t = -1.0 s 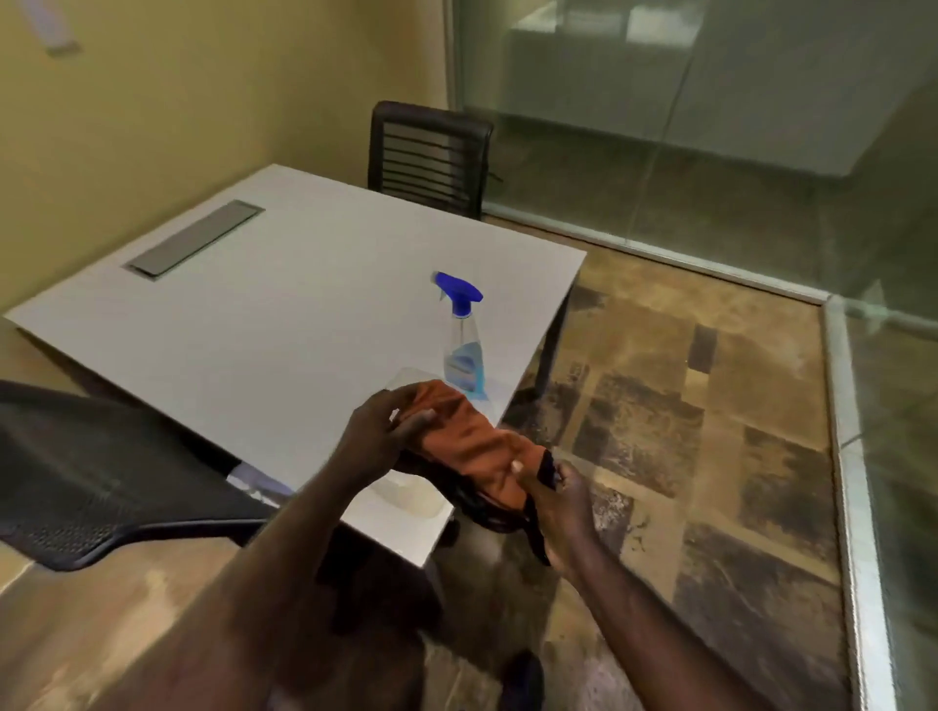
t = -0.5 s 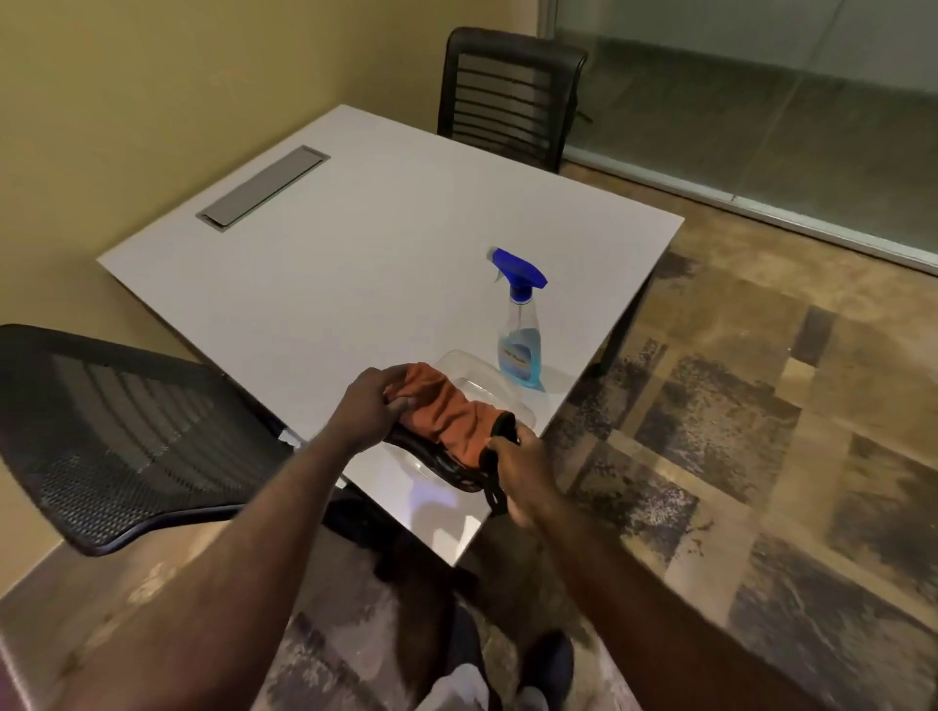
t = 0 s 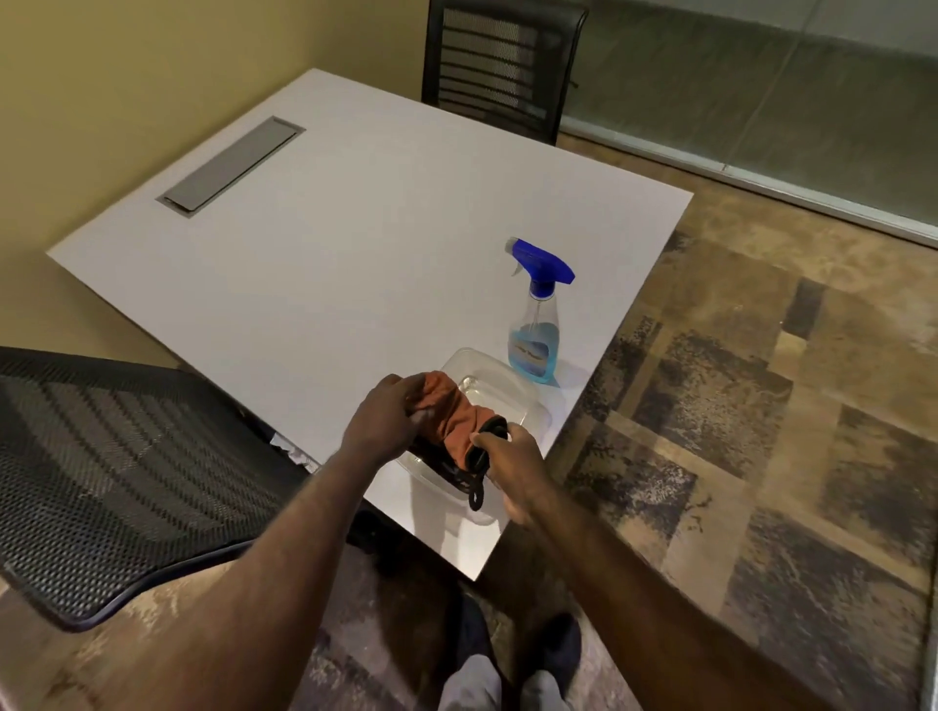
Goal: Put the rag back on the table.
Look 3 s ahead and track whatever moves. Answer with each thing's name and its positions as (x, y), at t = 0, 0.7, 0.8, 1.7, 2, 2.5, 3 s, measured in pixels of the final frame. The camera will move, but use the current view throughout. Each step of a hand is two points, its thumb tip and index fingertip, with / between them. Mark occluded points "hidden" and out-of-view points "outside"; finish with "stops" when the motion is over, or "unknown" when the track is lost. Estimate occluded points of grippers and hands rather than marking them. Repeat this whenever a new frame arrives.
orange and black rag: (454, 430) (464, 452) stops
spray bottle with blue nozzle: (536, 315) (536, 315) (536, 315) (536, 275) (501, 280) (491, 360) (490, 365)
left hand: (428, 416)/(425, 379) (482, 366)/(465, 323) (513, 355)/(486, 309) (544, 293)/(522, 259) (509, 305)/(489, 276) (497, 371)/(482, 332) (489, 376)/(478, 337)
right hand: (477, 438)/(491, 430) (536, 341)/(576, 316) (529, 322)/(575, 289) (512, 269)/(535, 253) (479, 280)/(501, 257) (469, 353)/(487, 341) (467, 353)/(483, 343)

